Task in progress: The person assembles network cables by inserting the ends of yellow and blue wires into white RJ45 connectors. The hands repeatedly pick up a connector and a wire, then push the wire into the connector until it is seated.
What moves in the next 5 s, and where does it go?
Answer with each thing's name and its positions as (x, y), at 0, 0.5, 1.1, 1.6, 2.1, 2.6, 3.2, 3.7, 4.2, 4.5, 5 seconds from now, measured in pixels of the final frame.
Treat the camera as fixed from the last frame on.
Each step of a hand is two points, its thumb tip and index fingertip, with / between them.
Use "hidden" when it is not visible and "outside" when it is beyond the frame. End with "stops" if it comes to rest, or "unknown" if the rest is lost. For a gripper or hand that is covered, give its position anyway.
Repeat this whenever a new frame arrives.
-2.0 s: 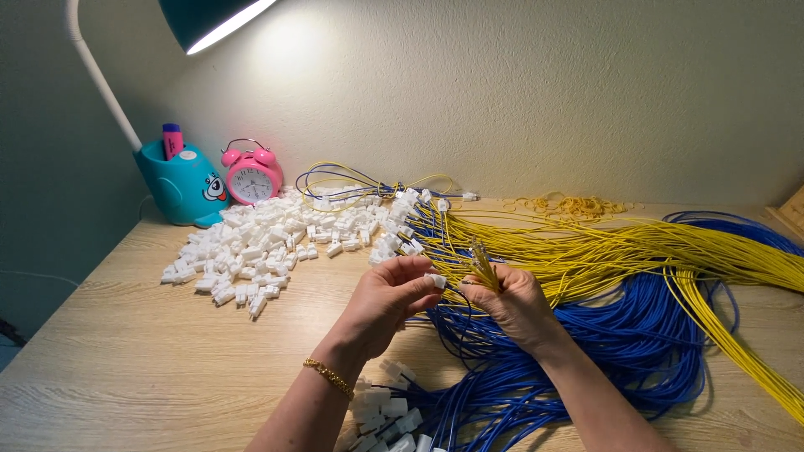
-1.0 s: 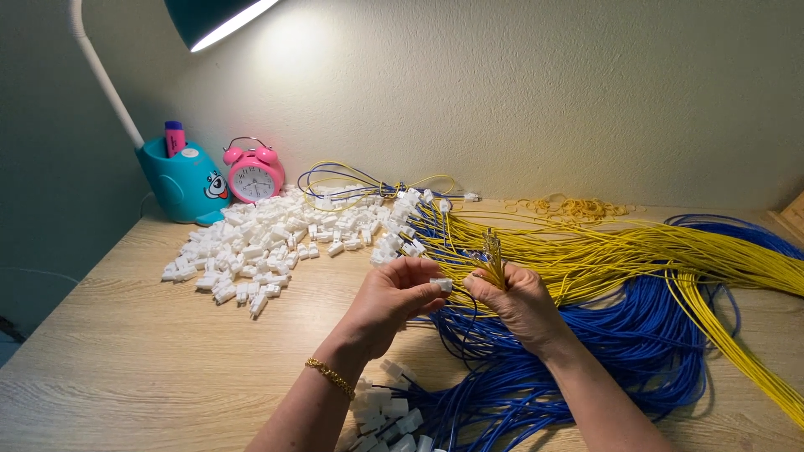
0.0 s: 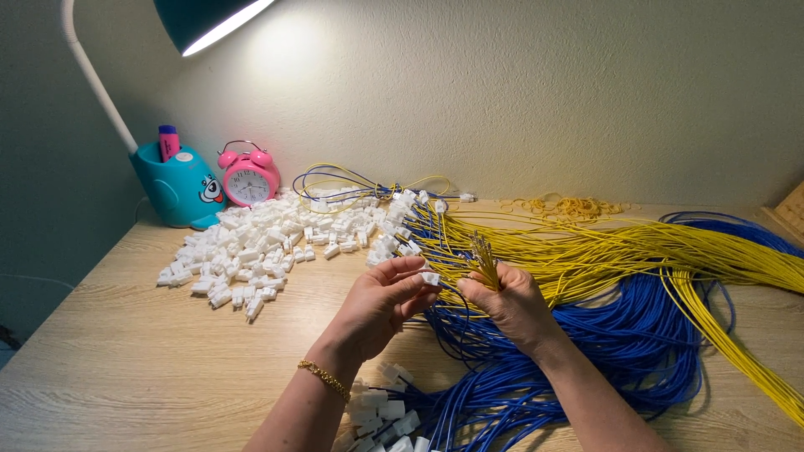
bunch of yellow wires with metal tips: (487, 269) (486, 269) (482, 274) (479, 278) (475, 270) (467, 276) (470, 274) (475, 274) (500, 247) stops
white connector on a blue wire: (430, 277) (431, 278) (437, 285) (441, 290) (426, 277) hidden hidden hidden hidden hidden hidden
left hand: (421, 280)/(421, 264) (422, 278)/(422, 263) (434, 280)/(432, 266) (440, 289)/(439, 270) (428, 276)/(422, 255) (465, 289)/(449, 273) (451, 280)/(444, 289) (443, 280)/(438, 272) (487, 395)/(454, 374) (479, 373)/(452, 372) (485, 358)/(481, 359)
right hand: (462, 289)/(474, 299) (460, 290)/(475, 300) (458, 295)/(466, 299) (452, 293)/(460, 298) (456, 284)/(462, 295) (448, 290)/(457, 302) (455, 285)/(458, 295) (453, 280)/(467, 300) (482, 255)/(478, 272) (481, 257)/(477, 275) (478, 259)/(474, 276)

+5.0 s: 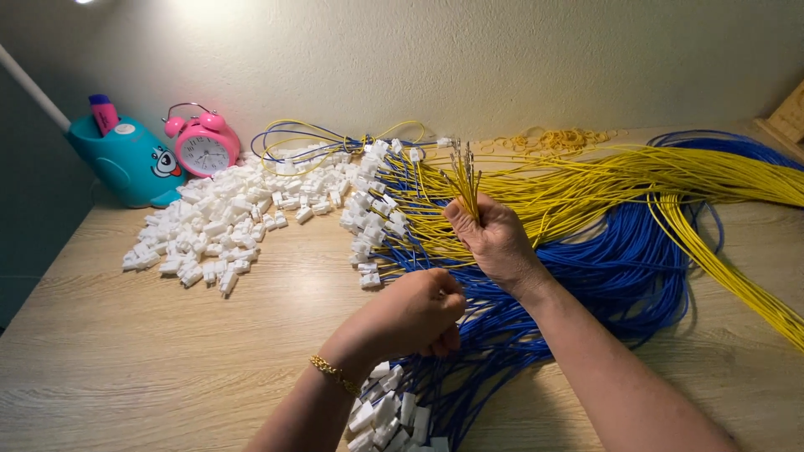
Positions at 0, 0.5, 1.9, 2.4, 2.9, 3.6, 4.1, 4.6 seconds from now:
bunch of yellow wires with metal tips: (469, 192) (463, 198) (459, 217) stops
white connector on a blue wire: hidden (371, 260) (399, 232) (388, 229) (390, 228) (393, 230) (398, 232) (403, 236)
left hand: (465, 306)/(463, 307) (375, 233)/(390, 239) (398, 226)/(403, 221) (379, 225)/(392, 217) (379, 224)/(385, 212) (385, 223)/(388, 213) (392, 225)/(393, 215) (398, 228)/(398, 217)
right hand: (452, 205)/(450, 223) (449, 213)/(445, 231) (431, 231)/(436, 238) stops

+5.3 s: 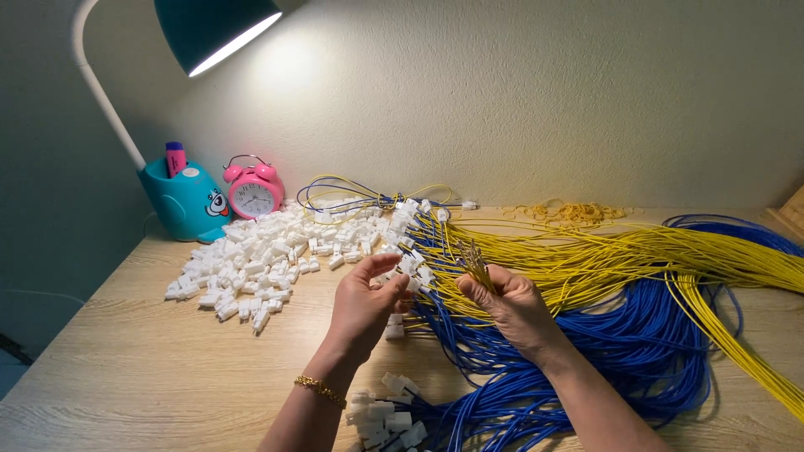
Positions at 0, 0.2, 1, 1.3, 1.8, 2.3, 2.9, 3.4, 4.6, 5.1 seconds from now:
bunch of yellow wires with metal tips: (480, 274) (475, 280) (491, 266) (509, 268) (481, 298) (492, 295) (493, 299) (515, 288) (450, 241) (459, 258)
left hand: (409, 276)/(402, 260) (441, 283)/(433, 267) (436, 280)/(439, 286) (443, 309)/(443, 290) (432, 311)/(439, 289) outside (463, 431)/(441, 430) (436, 351)/(439, 344) (401, 258)/(408, 256) (392, 250)/(408, 256)
right hand: (461, 283)/(460, 285) (451, 285)/(455, 300) (477, 276)/(480, 280) (488, 274)/(485, 291) (464, 309)/(469, 329) (472, 301)/(465, 314) (473, 302)/(470, 318) (489, 292)/(482, 319) (441, 244)/(448, 253) (441, 262)/(451, 277)

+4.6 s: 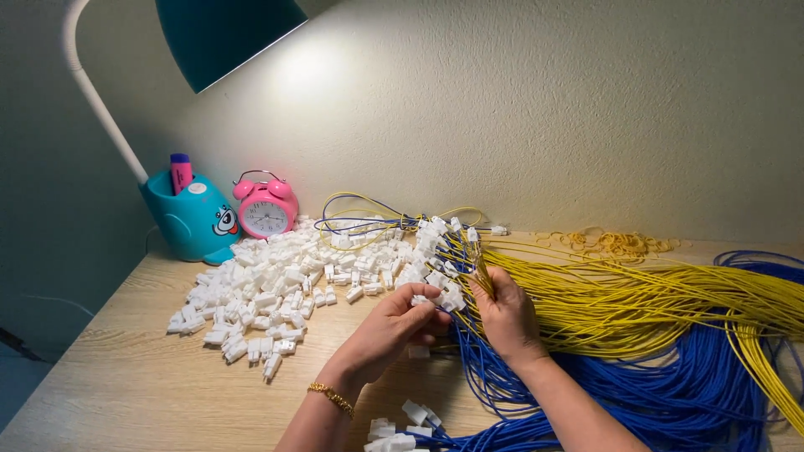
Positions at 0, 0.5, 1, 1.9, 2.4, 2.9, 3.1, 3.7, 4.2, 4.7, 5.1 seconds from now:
bunch of yellow wires with metal tips: (485, 279) (497, 304) (498, 305) (497, 310) (496, 309) (496, 310) (492, 312) (495, 294) (480, 317) (490, 303) (483, 304)
white connector on a blue wire: (422, 303) (433, 305) (430, 304) (440, 311) (441, 312) (444, 313) (448, 318) hidden hidden hidden hidden
left hand: (432, 302)/(439, 298) (424, 295)/(440, 300) (427, 305)/(435, 291) (441, 314)/(446, 298) (442, 317)/(447, 302) (444, 317)/(450, 304) (448, 320)/(454, 307) (430, 298)/(432, 290) (469, 325)/(469, 320) (468, 320)/(464, 313) (451, 305)/(453, 301)
right hand: (474, 282)/(482, 292) (477, 307)/(488, 325) (477, 309)/(500, 328) (474, 312)/(503, 330) (473, 313)/(503, 329) (469, 314)/(493, 327) (467, 316)/(488, 328) (474, 304)/(479, 317) (465, 330)/(467, 344) (474, 315)/(486, 332) (468, 312)/(478, 324)

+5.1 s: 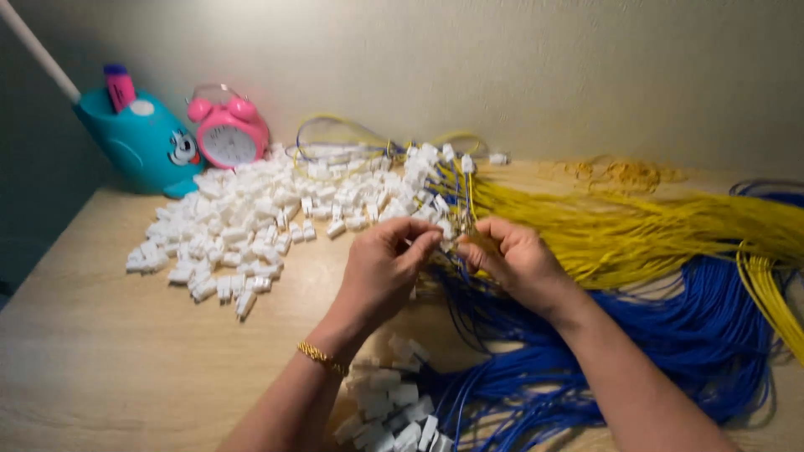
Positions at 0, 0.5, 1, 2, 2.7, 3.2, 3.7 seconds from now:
white connector on a blue wire: hidden hidden hidden (415, 233) (420, 227) (428, 228) (433, 231)
left hand: (438, 237)/(441, 233) (437, 316)/(433, 313) (463, 427)/(432, 420) (430, 240)/(435, 224) (418, 221)/(424, 215) (430, 222)/(430, 217) (433, 225)/(435, 218)

